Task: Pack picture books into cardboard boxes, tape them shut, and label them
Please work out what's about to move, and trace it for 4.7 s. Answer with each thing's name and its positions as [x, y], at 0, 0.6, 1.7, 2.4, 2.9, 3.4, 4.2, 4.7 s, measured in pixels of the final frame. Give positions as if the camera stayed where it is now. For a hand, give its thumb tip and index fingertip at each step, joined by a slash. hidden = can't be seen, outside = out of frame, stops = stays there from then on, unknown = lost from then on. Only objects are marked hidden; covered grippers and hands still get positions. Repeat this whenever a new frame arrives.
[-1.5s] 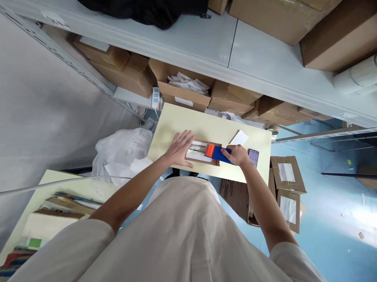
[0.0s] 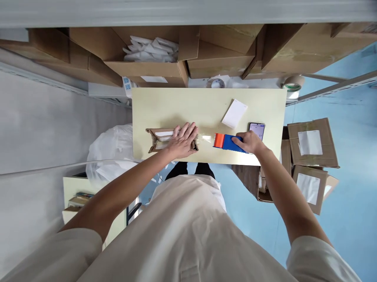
flat cardboard parcel: [172, 140] [171, 140] [173, 136] [170, 133] [173, 127] [170, 126] [170, 132] [170, 132]
blue and orange tape dispenser: [230, 143] [210, 135] [215, 142] [215, 142] [215, 142] [221, 138] [227, 141] [217, 156]
left hand: [195, 151]/[196, 128] [199, 157]/[202, 133] [155, 140]/[157, 131] [151, 134]/[155, 134] [156, 129]/[148, 116] [194, 122]/[193, 105] [224, 127]/[218, 131] [201, 123]/[195, 121]
right hand: [230, 138]/[236, 145] [209, 135]/[217, 137] [185, 143]/[189, 136] [184, 136]/[189, 135] [187, 128]/[192, 127] [211, 147]/[221, 140] [232, 147]/[223, 146] [220, 148]/[214, 156]

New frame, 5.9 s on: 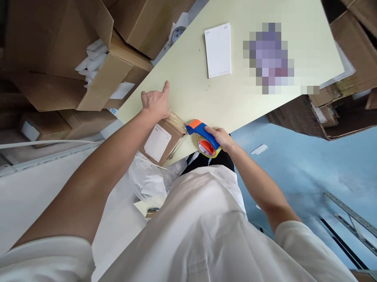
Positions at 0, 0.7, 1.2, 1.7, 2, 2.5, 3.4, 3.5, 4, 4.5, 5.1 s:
flat cardboard parcel: [163, 139] [158, 114] [159, 114] [159, 116] [159, 119] [152, 123] [157, 121] [158, 119] [163, 119] [152, 121] [156, 122]
blue and orange tape dispenser: [204, 138] [194, 94] [185, 93] [207, 131] [202, 144] [190, 102] [188, 102] [186, 99] [213, 138] [192, 111] [210, 141]
left hand: [175, 109]/[165, 88] [174, 114]/[163, 84] [181, 114]/[161, 82] [181, 113]/[161, 81] [174, 108]/[145, 85] [176, 125]/[150, 96] [167, 123]/[130, 103] [171, 123]/[140, 95] [175, 119]/[151, 90] [171, 130]/[139, 109] [176, 123]/[152, 102]
right hand: [204, 127]/[204, 135] [197, 78]/[191, 94] [188, 94]/[192, 80] [216, 144]/[210, 121] [209, 154]/[208, 132] [196, 104]/[187, 93] [193, 106]/[185, 93] [192, 103]/[183, 92] [218, 143]/[209, 123] [194, 117]/[187, 101] [217, 145]/[207, 124]

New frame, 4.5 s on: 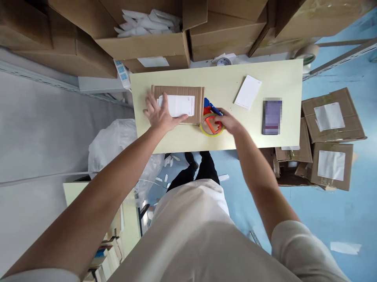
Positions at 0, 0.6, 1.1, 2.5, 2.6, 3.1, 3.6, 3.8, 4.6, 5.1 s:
flat cardboard parcel: [178, 105] [177, 108] [178, 113] [188, 121] [188, 123] [191, 128] [191, 127] [190, 127] [205, 119] [205, 119]
blue and orange tape dispenser: [211, 118] [211, 148] [187, 151] outside stops
left hand: [188, 122]/[173, 89] [194, 119]/[185, 92] [193, 119]/[183, 94] [177, 138]/[161, 129] [179, 141]/[164, 130] [175, 135]/[173, 136] [179, 132]/[174, 117] [182, 136]/[175, 117] [238, 101]/[235, 97] [237, 107]/[232, 101]
right hand: [212, 123]/[211, 109] [217, 154]/[215, 134] [189, 154]/[186, 136] outside [244, 96]/[246, 64] [211, 123]/[212, 122] [208, 130]/[216, 114] [203, 138]/[208, 120] [243, 108]/[244, 95] [248, 109]/[243, 111]

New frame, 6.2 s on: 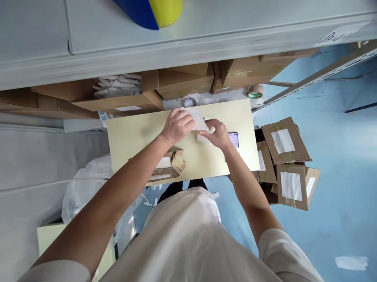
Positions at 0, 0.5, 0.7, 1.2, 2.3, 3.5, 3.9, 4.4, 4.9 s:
white shipping label: [194, 119] [186, 115] [186, 115] [189, 115] [190, 126] outside [51, 260] [104, 223] [158, 200]
white label backing paper: hidden hidden hidden hidden hidden hidden hidden [88, 202] [96, 103]
left hand: [194, 122]/[192, 129] [208, 127]/[209, 127] [207, 123]/[203, 126] [209, 122]/[202, 125] [197, 105]/[195, 110] outside outside [73, 213]/[81, 214] [85, 108]/[91, 111]
right hand: [198, 131]/[202, 125] [203, 128]/[202, 133] [204, 128]/[202, 132] [203, 129]/[205, 132] [200, 136]/[206, 120] outside outside/[82, 273] [121, 239]/[133, 233] [161, 228]/[166, 225]

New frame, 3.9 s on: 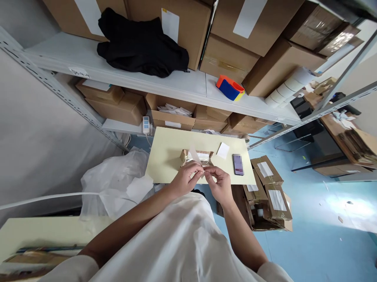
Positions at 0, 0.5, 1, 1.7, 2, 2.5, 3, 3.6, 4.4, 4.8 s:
white shipping label: [196, 158] [201, 162] [220, 164] [215, 153] [218, 155] [207, 166] [199, 158] [201, 158] [198, 160] [198, 162]
white label backing paper: hidden [193, 149] [183, 114] hidden hidden hidden hidden hidden hidden hidden
left hand: [204, 172]/[203, 178] [181, 154]/[181, 158] [176, 114]/[177, 117] [213, 158]/[214, 157] [208, 155]/[206, 156] [195, 166]/[192, 165] [188, 158]/[181, 149] [196, 162]/[197, 153] [184, 163]/[182, 155] [190, 155]/[185, 158]
right hand: [206, 172]/[203, 173] [215, 166]/[215, 170] [227, 173]/[226, 176] [220, 155]/[217, 156] [230, 155]/[230, 153] [217, 166]/[215, 170] [208, 158]/[210, 157] [204, 162]/[205, 154] [210, 166]/[214, 160] [211, 164]/[209, 164]

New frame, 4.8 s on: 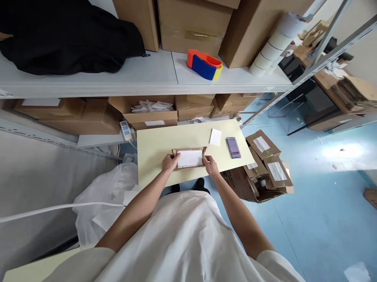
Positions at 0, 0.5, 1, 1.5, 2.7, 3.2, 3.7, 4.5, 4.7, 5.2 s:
flat cardboard parcel: [189, 158] [222, 152] [305, 163] [318, 149] hidden hidden hidden hidden hidden hidden
white shipping label: [190, 158] [221, 153] [303, 162] [319, 148] hidden hidden hidden hidden hidden hidden
left hand: [179, 154]/[175, 158] [208, 147]/[206, 149] [293, 154]/[288, 148] [234, 167]/[230, 165] [145, 251]/[146, 246] outside unknown
right hand: [204, 157]/[202, 157] [235, 166]/[233, 159] [300, 178]/[311, 179] [260, 172]/[263, 168] [159, 210]/[156, 210] outside outside outside outside outside/[95, 270]

